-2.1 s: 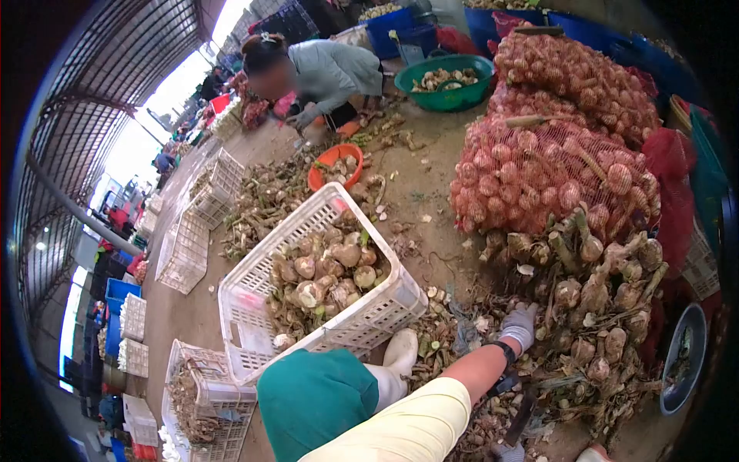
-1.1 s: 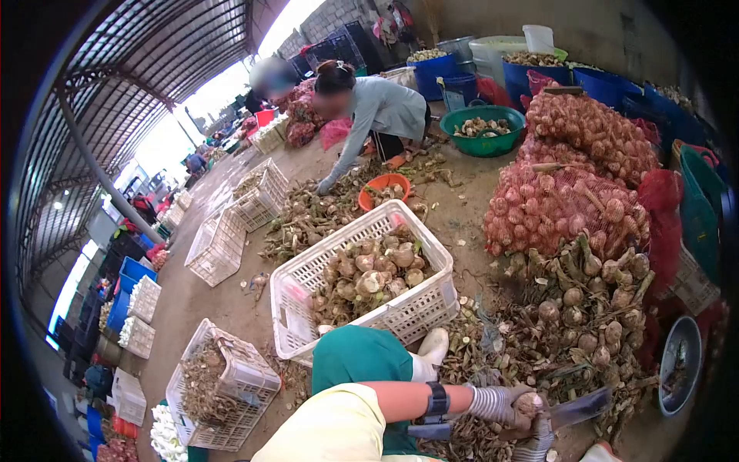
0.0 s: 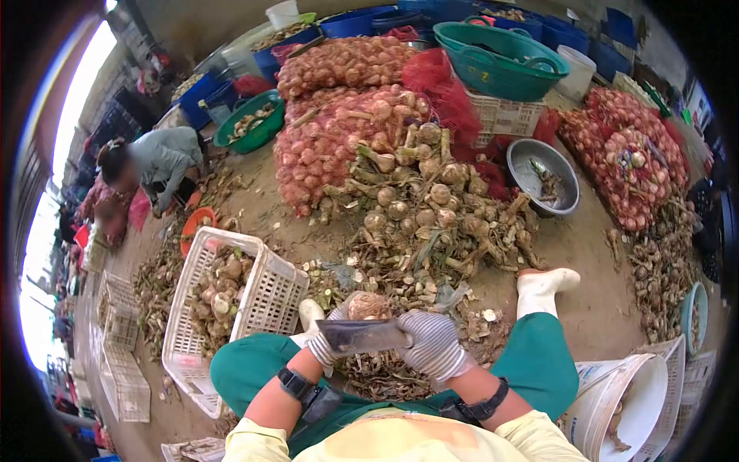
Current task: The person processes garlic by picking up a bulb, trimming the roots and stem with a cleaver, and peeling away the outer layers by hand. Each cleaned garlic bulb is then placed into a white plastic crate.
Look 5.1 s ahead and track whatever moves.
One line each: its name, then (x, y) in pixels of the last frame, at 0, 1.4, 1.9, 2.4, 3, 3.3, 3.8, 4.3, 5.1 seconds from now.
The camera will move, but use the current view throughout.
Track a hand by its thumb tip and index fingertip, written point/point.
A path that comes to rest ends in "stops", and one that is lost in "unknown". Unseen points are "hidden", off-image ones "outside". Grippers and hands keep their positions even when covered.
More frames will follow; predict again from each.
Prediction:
steel cleaver: (363, 336) (392, 314) (421, 285) (436, 274) (395, 316) (389, 323) (376, 327) (397, 267) (426, 282)
garlic bulb with stem: (368, 307) (334, 263) hidden hidden hidden hidden hidden hidden hidden
garlic bulb with stem: (375, 221) (375, 221) (375, 221) (386, 234) (384, 296) (377, 313) (352, 328) (346, 291) (218, 270)
left hand: (359, 309)/(382, 305) (320, 258)/(337, 254) (346, 220)/(339, 221) (395, 244)/(379, 220) (384, 298)/(395, 288) (382, 350)/(381, 308) (364, 368)/(366, 329) (367, 302)/(338, 271) (232, 246)/(242, 241)
right hand: (401, 335)/(404, 326) (394, 341)/(403, 335) (412, 312)/(419, 313) (429, 290)/(434, 288) (418, 315)/(419, 308) (410, 325)/(414, 319) (407, 318)/(404, 312) (379, 308)/(383, 294) (415, 311)/(423, 309)

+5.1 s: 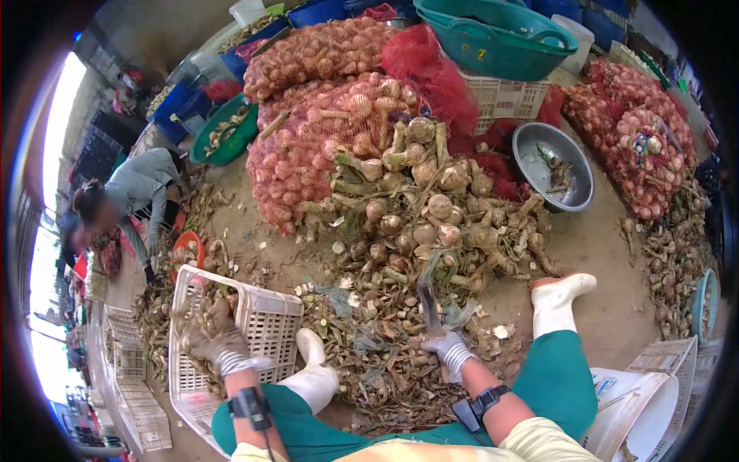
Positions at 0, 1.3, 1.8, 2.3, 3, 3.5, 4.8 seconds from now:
steel cleaver: (430, 310) (385, 377) (356, 418) (450, 334) (409, 343) (434, 309) (430, 326)
garlic bulb with stem: hidden (386, 350) (365, 379) (387, 392) (281, 336) hidden hidden
garlic bulb with stem: hidden hidden hidden hidden hidden (380, 257) (376, 368)
left hand: (204, 311)/(214, 300) (377, 346)/(387, 337) (353, 370)/(367, 367) (403, 406)/(379, 375) (272, 331)/(281, 325) (385, 263)/(377, 251) (375, 387)/(376, 353)
right hand: (420, 346)/(428, 339) (423, 373)/(427, 363) (407, 419)/(410, 412) (419, 388)/(419, 368) (418, 377)/(423, 367) (428, 342)/(434, 339) (414, 369)/(420, 351)

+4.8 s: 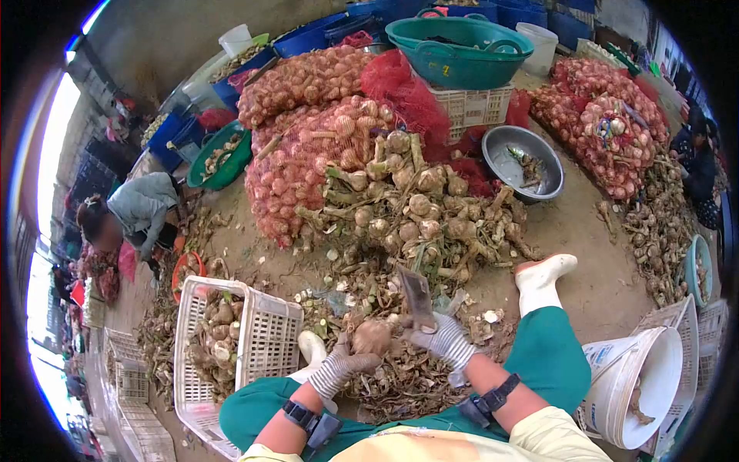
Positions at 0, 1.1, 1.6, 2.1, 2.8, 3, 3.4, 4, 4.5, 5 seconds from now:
steel cleaver: (417, 299) (411, 318) (344, 358) (445, 301) (428, 301) (419, 309) (381, 296) (383, 345) (455, 312) (374, 351)
garlic bulb with stem: (372, 337) (371, 346) (347, 332) (295, 311) hidden hidden hidden hidden hidden hidden
garlic bulb with stem: hidden hidden hidden hidden (354, 246) (352, 260) (367, 300) (372, 320) (377, 343) (368, 329)
left hand: (372, 352)/(372, 325) (381, 359)/(385, 350) (358, 349)/(361, 343) (314, 319)/(312, 308) (358, 253)/(355, 244) (342, 273)/(342, 270) (372, 321)/(363, 277) (379, 339)/(386, 331) (397, 362)/(392, 340) (369, 332)/(381, 322)
right hand: (407, 338)/(411, 325) (431, 342)/(426, 333) (383, 354)/(386, 345) (452, 322)/(454, 315) (436, 315)/(444, 310) (428, 319)/(433, 311) (415, 311)/(414, 310) (422, 338)/(420, 329) (469, 317)/(470, 316) (417, 345)/(414, 337)

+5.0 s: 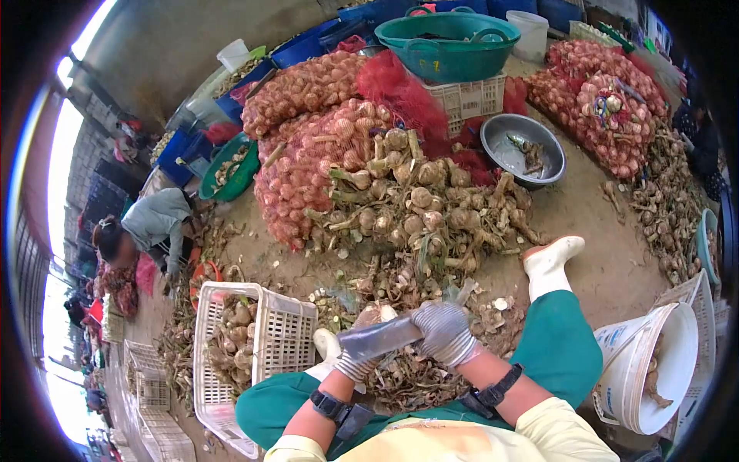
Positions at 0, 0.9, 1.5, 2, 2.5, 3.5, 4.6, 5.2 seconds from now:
steel cleaver: (379, 337) (407, 300) (421, 301) (432, 303) (430, 275) (375, 344) (445, 310) (451, 284)
garlic bulb with stem: (375, 319) (353, 315) hidden hidden hidden hidden hidden hidden
garlic bulb with stem: hidden (364, 284) (364, 284) (356, 286) (366, 321) (372, 321) (390, 361) hidden
left hand: (375, 321)/(387, 312) (360, 313)/(350, 299) (283, 267)/(284, 264) (361, 289)/(345, 277) (377, 330)/(354, 308) (388, 340)/(389, 327) (392, 368)/(396, 348) (217, 312)/(221, 318)
right hand: (421, 331)/(417, 322) (409, 314)/(414, 309) (423, 330)/(429, 324) (433, 322)/(438, 317) (417, 324)/(425, 318) (413, 343)/(408, 335) (447, 326)/(450, 320) (451, 323)/(456, 307)

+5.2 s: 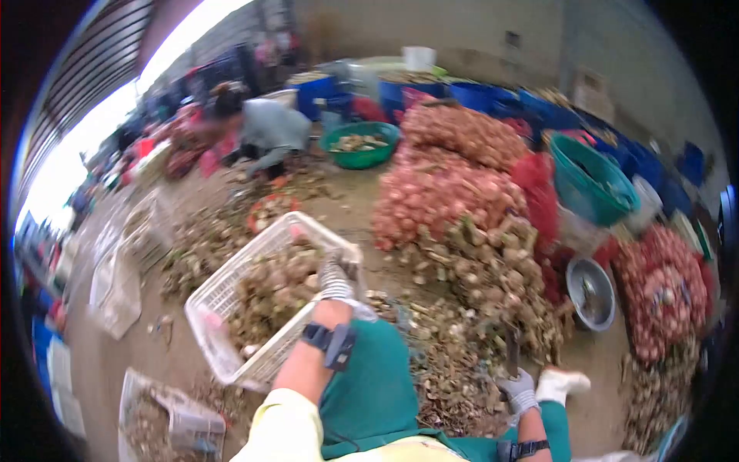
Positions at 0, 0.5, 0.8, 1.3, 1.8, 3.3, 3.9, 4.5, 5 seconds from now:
steel cleaver: (513, 350) (519, 350) (517, 345) (512, 338) (461, 369) (503, 358) (506, 359) (472, 342) (509, 366)
garlic bulb with stem: hidden (505, 274) (520, 273) (474, 323) (467, 348) (458, 370) (462, 372) (452, 332) (383, 253)
left hand: (336, 246)/(335, 254) (512, 285)/(505, 268) (527, 280)/(522, 269) (479, 344)/(483, 317) (467, 337)/(475, 346) (460, 374)/(465, 351) (472, 376)/(470, 363) (458, 323)/(453, 320) (373, 252)/(379, 265)
right hand: (495, 377)/(503, 369) (516, 370)/(520, 369) (521, 367)/(523, 367) (505, 361)/(508, 363) (487, 374)/(492, 366) (507, 371)/(509, 370) (495, 375)/(497, 374) (475, 362)/(479, 360) (504, 390)/(512, 386)

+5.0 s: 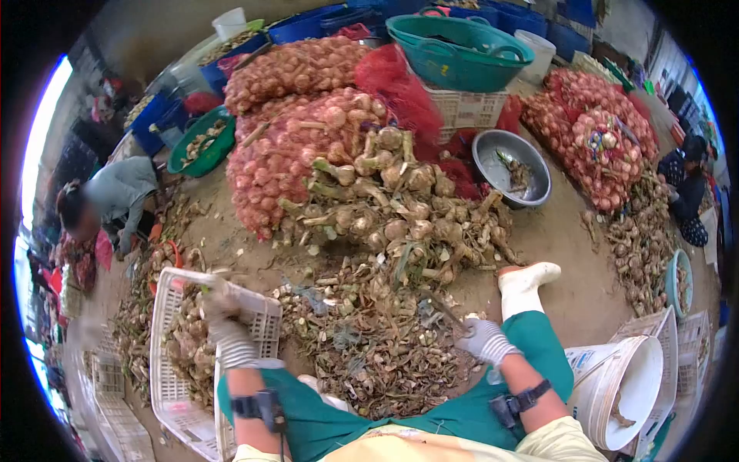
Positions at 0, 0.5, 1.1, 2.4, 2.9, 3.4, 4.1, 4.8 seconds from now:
steel cleaver: (447, 312) (467, 298) (447, 284) (434, 320) (376, 352) (437, 283) (410, 321) (436, 289)
garlic bulb with stem: hidden (410, 211) (385, 283) (368, 346) (370, 324) (386, 332) (263, 304) hidden
left hand: (208, 299)/(225, 305) (417, 229)/(421, 210) (403, 298)/(390, 267) (380, 352)/(366, 329) (379, 331)/(369, 315) (400, 333)/(380, 312) (266, 296)/(268, 293) (403, 235)/(390, 233)
right hand: (455, 345)/(464, 330) (477, 312)/(479, 308) (465, 317)/(467, 310) (443, 335)/(443, 328) (412, 352)/(416, 346) (407, 338)/(412, 328) (424, 354)/(429, 339) (451, 316)/(453, 308)

